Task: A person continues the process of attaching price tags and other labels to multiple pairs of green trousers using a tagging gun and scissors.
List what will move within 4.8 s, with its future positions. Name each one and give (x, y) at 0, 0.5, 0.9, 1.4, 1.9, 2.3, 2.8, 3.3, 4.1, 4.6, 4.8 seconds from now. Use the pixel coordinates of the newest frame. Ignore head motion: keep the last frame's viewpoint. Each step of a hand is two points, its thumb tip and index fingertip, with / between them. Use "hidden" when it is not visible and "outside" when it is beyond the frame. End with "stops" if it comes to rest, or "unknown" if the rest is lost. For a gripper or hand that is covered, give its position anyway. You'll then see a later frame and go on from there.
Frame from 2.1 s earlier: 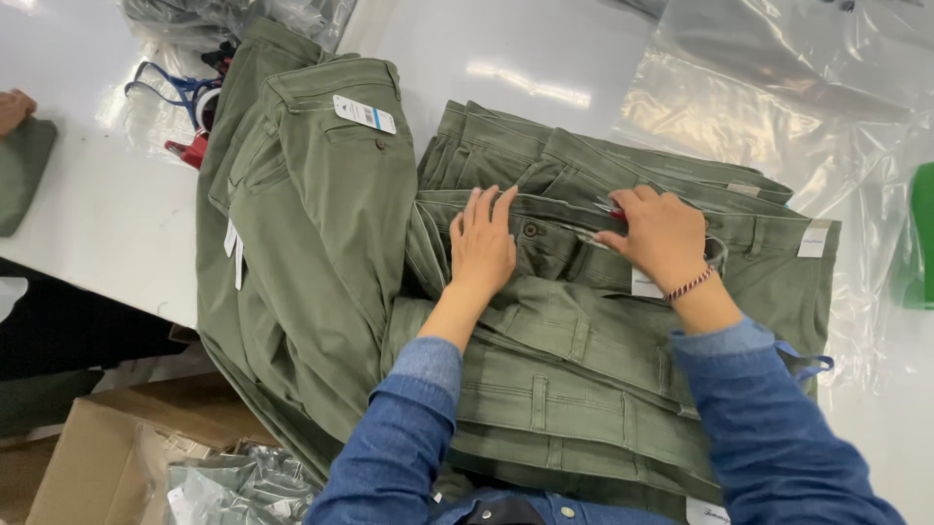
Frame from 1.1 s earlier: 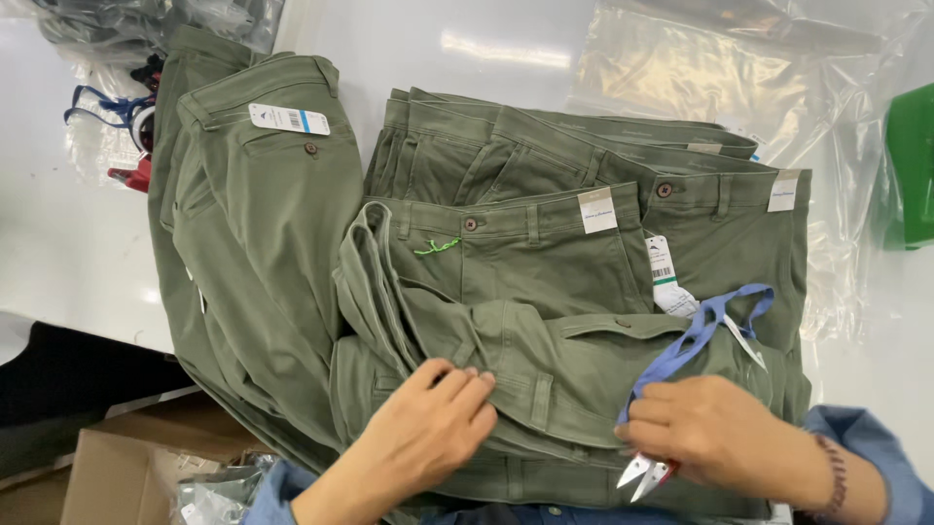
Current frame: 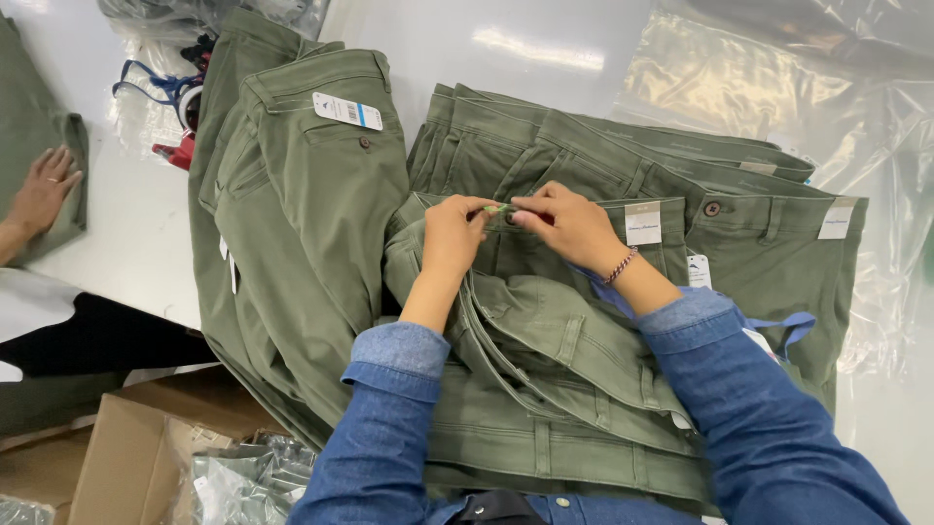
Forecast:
red thread snips with blue ribbon: (520, 213) (529, 215) (528, 221) (495, 229) (541, 185) (570, 211) outside (764, 159) (699, 418) (714, 164) (656, 172)
green trousers: (540, 251) (533, 253) (531, 251) (530, 246) (531, 251) (531, 251) (553, 235) (611, 314) (647, 367) stops
green trousers: (737, 248) (737, 248) (737, 248) (737, 248) (737, 248) (737, 248) (737, 248) (688, 234) (693, 330) (641, 316) (641, 316)
bright green string: (492, 210) (477, 199) (443, 180) (414, 183) (449, 178) (523, 221) outside hidden hidden hidden hidden
bright green string: hidden hidden hidden hidden hidden hidden hidden hidden (639, 203) (615, 197) (606, 194)
left hand: (490, 219)/(497, 213) (477, 209)/(488, 205) (440, 202)/(461, 199) (422, 193)/(438, 185) (455, 186)/(479, 174) (522, 213)/(538, 183) (670, 255)/(667, 212) (650, 387)/(700, 385) (727, 103)/(716, 99) (603, 206)/(591, 203) (602, 188)/(596, 194)
right hand: (517, 221)/(514, 214) (508, 230)/(521, 222) (518, 241)/(525, 225) (497, 253)/(503, 233) (517, 199)/(516, 204) (544, 240)/(553, 246) outside (747, 176)/(746, 167) (707, 393)/(693, 373) (692, 190)/(696, 171) (648, 179)/(642, 168)

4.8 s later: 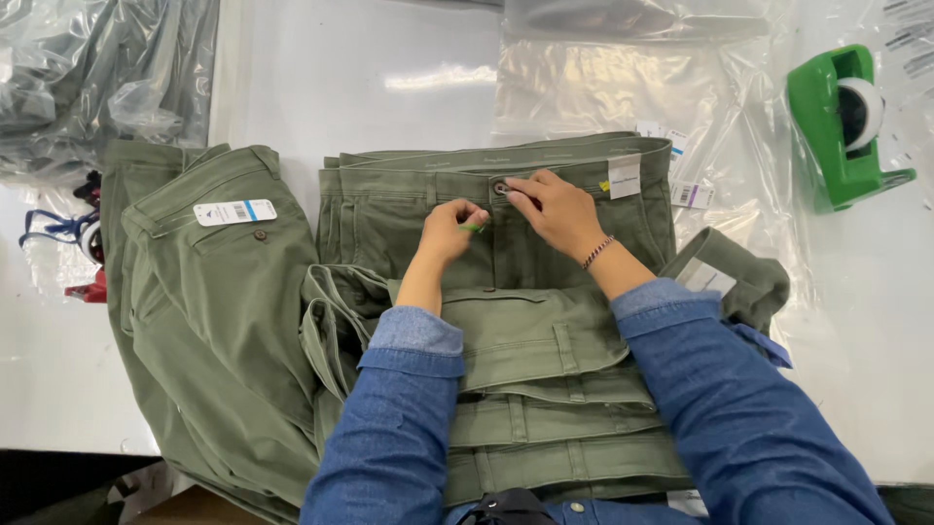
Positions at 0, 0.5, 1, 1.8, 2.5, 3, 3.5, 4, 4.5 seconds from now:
red thread snips with blue ribbon: (520, 194) (499, 211) (497, 211) (640, 214) (631, 240) (738, 265) outside (635, 188) (514, 171)
green trousers: (501, 238) (501, 238) (501, 238) (510, 208) (510, 220) (519, 212) (510, 203) (533, 327) (529, 319)
bright green string: hidden hidden hidden hidden hidden hidden hidden (512, 172) (471, 173)
small yellow tag: (604, 185) (604, 185) (604, 185) (604, 185) (607, 229) hidden hidden hidden hidden
left hand: (484, 217)/(483, 223) (475, 213)/(477, 222) (471, 212)/(473, 220) (618, 163)/(604, 161) (610, 168)/(612, 164) (764, 235)/(777, 188) (517, 169)/(509, 154) (582, 407)/(645, 391) (498, 192)/(498, 181)
right hand: (512, 202)/(509, 192) (497, 221)/(502, 212) (501, 217)/(503, 213) (635, 223)/(636, 207) (605, 240)/(609, 245) (705, 252)/(701, 260) outside (639, 209)/(657, 209) (500, 184)/(502, 176)

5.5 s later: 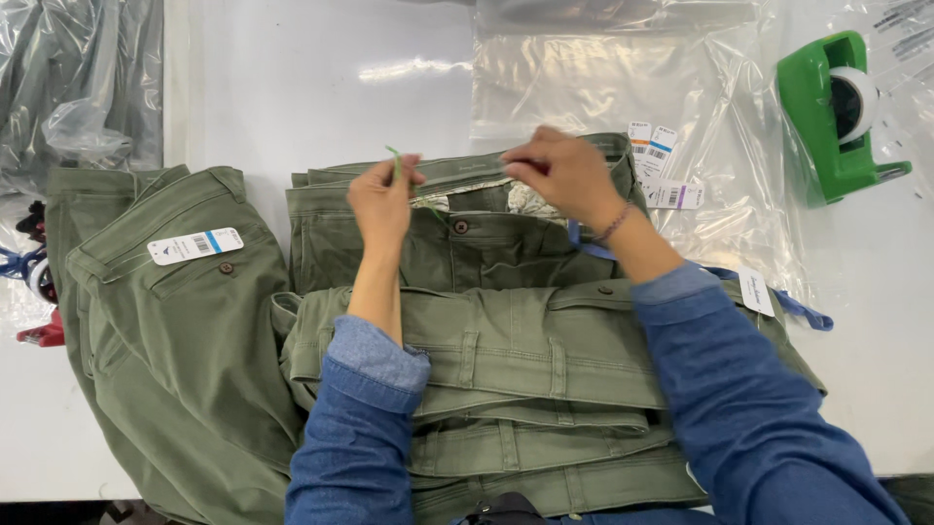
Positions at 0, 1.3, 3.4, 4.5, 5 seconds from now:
red thread snips with blue ribbon: (528, 165) (618, 241) (631, 159) (458, 253) (486, 214)
green trousers: (518, 343) (518, 343) (482, 329) (505, 354) (505, 354)
green trousers: (463, 252) (469, 241) (520, 210) (486, 310) (500, 295)
left hand: (408, 169)/(418, 169) (556, 192)/(551, 212) (483, 322)/(488, 301) (473, 356)/(480, 332) (469, 237)/(470, 221)
right hand: (510, 181)/(509, 172) (590, 246)/(593, 251) (625, 155)/(652, 180) (452, 260)/(449, 248) (459, 220)/(470, 212)

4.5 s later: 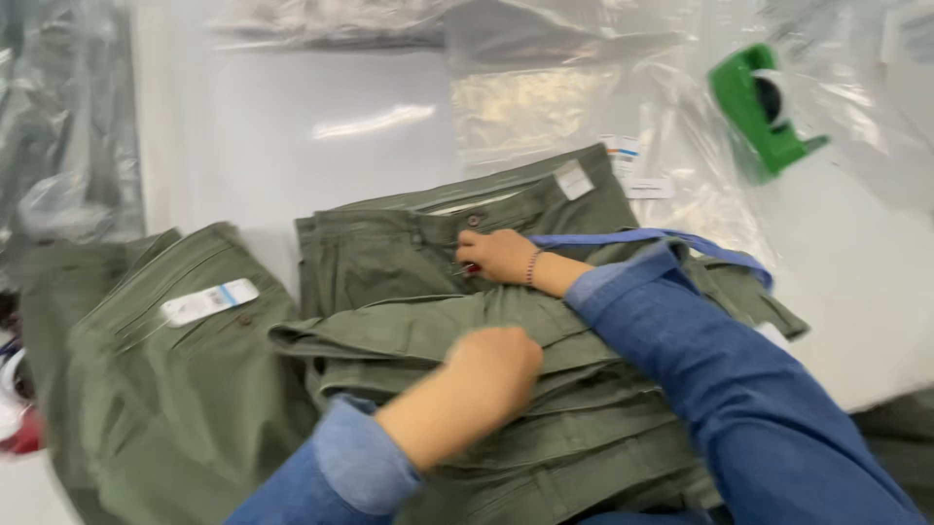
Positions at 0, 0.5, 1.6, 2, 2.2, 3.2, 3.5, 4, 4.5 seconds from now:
red thread snips with blue ribbon: (468, 270) (499, 222) (494, 227) (496, 232) (480, 235) (577, 183) (602, 169) (592, 175) (573, 189)
green trousers: (504, 321) (507, 241) stops
left hand: (511, 359)/(510, 336) (480, 251)/(478, 235) (466, 252)/(464, 248) (465, 233)/(466, 238) (467, 233)/(466, 241) (499, 213)/(476, 193) (512, 256)/(520, 210) (513, 241)/(502, 200) (517, 229)/(508, 191)
right hand: (464, 277)/(459, 266) (475, 231)/(483, 223) (477, 239)/(475, 227) (488, 247)/(486, 233) (479, 245)/(479, 235) (839, 298)/(840, 288) (605, 195)/(595, 174) (574, 183)/(580, 185) (561, 199)/(567, 190)

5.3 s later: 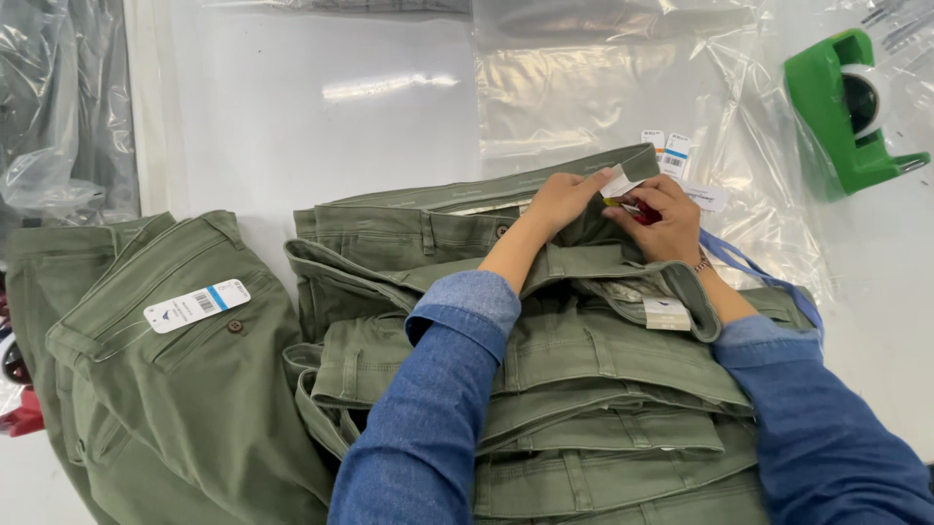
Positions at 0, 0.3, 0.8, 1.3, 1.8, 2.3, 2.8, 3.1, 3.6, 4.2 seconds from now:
red thread snips with blue ribbon: (641, 210) (647, 219) (629, 234) (611, 249) (592, 264) (606, 275) (611, 289) (603, 292) (852, 231) (615, 219)
green trousers: (533, 274) (533, 274) (533, 274) (533, 274) (533, 265) (555, 259) (564, 258) (564, 256) (545, 294) (528, 413)
green trousers: (482, 238) (482, 240) (484, 224) (487, 219) (489, 228) (498, 233) (499, 239) (497, 237) (500, 267) (542, 335)
left hand: (618, 173)/(598, 192) (603, 189)/(592, 199) (541, 186)/(544, 178) (497, 231)/(499, 207) (535, 278)/(534, 234) (579, 292)/(576, 270) (582, 281)/(578, 281) (575, 271)/(571, 275) (525, 291)/(539, 274) (577, 344)/(564, 340)
right hand: (607, 215)/(624, 205) (621, 224)/(626, 233) (870, 395)/(882, 406) (898, 406)/(902, 374) (581, 284)/(582, 272) (586, 276)/(592, 276) (601, 301)/(597, 284) (591, 302)/(593, 292) (784, 245)/(776, 187) (596, 240)/(606, 226)

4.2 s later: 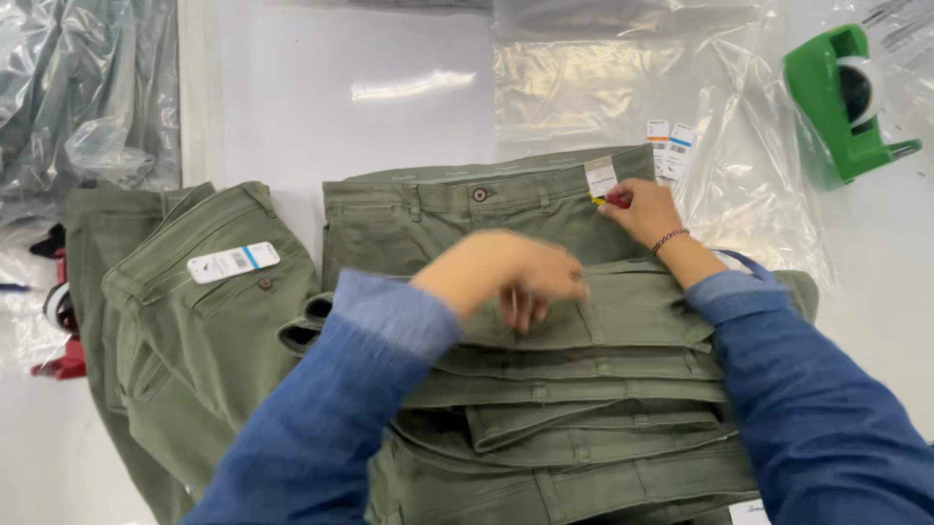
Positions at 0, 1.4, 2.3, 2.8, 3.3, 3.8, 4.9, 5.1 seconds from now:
red thread snips with blue ribbon: (619, 200) (663, 199) (663, 200) (673, 200) (656, 206) (663, 211) (653, 223) (656, 226)
small yellow tag: (598, 201) (600, 224) (600, 224) (600, 224) (600, 224) (600, 224) (617, 213) (613, 209)
left hand: (579, 300)/(568, 301) (622, 178)/(626, 190) (623, 179)/(627, 193) (621, 179)/(624, 195) (620, 184)/(621, 201) (610, 183)/(602, 203) (620, 182)/(627, 162) (604, 174)/(613, 167)
right hand: (601, 219)/(611, 207) (645, 206)/(648, 185) (646, 205)/(647, 187) (656, 206)/(663, 187) (634, 213)/(640, 196) (629, 217)/(634, 202) (622, 225)/(627, 247) (632, 221)/(635, 225)

